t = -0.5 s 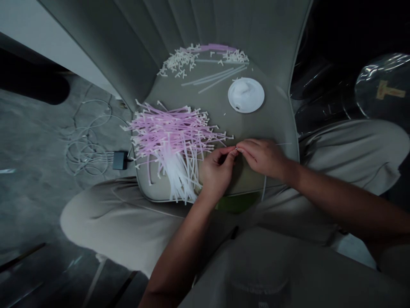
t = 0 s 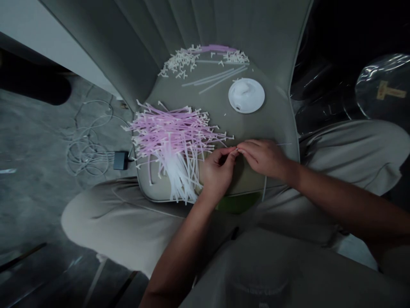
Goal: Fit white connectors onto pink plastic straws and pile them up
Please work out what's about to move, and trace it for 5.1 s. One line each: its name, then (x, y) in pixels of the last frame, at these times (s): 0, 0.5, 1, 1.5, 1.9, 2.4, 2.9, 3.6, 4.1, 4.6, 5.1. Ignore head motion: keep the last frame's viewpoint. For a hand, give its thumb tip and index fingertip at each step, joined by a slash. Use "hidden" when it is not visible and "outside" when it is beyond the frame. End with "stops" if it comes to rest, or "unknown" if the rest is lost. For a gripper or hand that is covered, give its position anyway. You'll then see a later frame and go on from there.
left hand: (236, 151)/(235, 149) (236, 150)/(235, 149) (234, 151)/(233, 145) (236, 150)/(236, 151) (233, 147)/(236, 158) (236, 146)/(237, 157) (237, 147)/(236, 158) stops

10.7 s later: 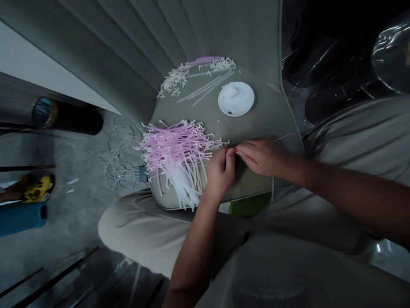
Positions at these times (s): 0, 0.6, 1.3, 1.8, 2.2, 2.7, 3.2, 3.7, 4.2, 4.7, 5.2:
right hand: (237, 154)/(238, 158) (238, 154)/(239, 157) (240, 154)/(241, 157) (239, 153)/(241, 159) (238, 152)/(239, 157) (237, 150)/(233, 152) (237, 149)/(233, 150) (237, 151)/(233, 151) (238, 151)/(234, 152) (241, 148)/(236, 148) (240, 149)/(238, 149)

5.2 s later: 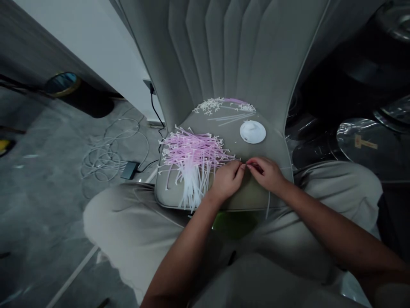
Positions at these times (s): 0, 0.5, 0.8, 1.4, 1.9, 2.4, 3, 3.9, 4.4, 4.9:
translucent plastic straw: (269, 167) (269, 166) (268, 167) (268, 166) (269, 166) (267, 167) (261, 169) stops
small white connector: (245, 164) (245, 164) (245, 164) (244, 166) (243, 164) (242, 146) hidden hidden hidden hidden
left hand: (243, 166)/(242, 173) (244, 166)/(243, 173) (244, 166)/(242, 173) (244, 168)/(243, 173) (244, 167)/(241, 172) (241, 146)/(238, 155) (248, 125)/(237, 128) (253, 121)/(242, 123) (252, 127)/(241, 127) (252, 131)/(243, 130)

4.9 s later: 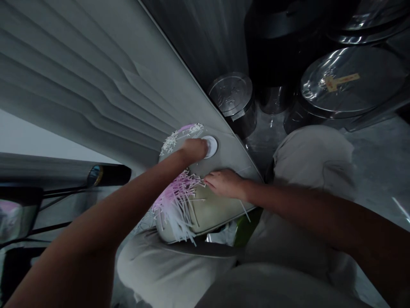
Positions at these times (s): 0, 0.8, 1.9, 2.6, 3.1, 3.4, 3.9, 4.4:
translucent plastic straw: (227, 177) (228, 174) (215, 177) (217, 177) (217, 176) (216, 172) (218, 166) (217, 166)
small white connector: hidden (193, 171) (206, 179) stops
left hand: (206, 147)/(202, 148) (190, 171)/(194, 181) (204, 181)/(211, 188) (206, 181)/(213, 187) (208, 182)/(215, 188) (208, 182)/(215, 188) (205, 181)/(214, 187) (205, 181)/(213, 187)
right hand: (206, 183)/(208, 185) (206, 182)/(207, 183) (206, 176)/(204, 176) (206, 177)/(206, 176) (206, 176)/(205, 176) (206, 172)/(207, 172) (208, 171)/(210, 167) (208, 171)/(209, 168)

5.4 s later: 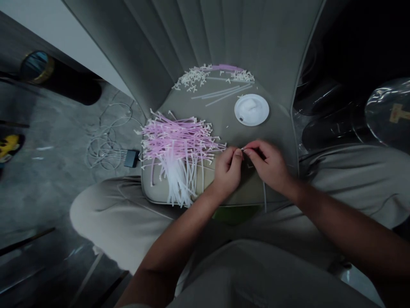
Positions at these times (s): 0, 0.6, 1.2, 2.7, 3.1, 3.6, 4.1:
right hand: (246, 150)/(243, 152) (246, 151)/(242, 153) (248, 151)/(244, 154) (245, 155)/(242, 158) stops

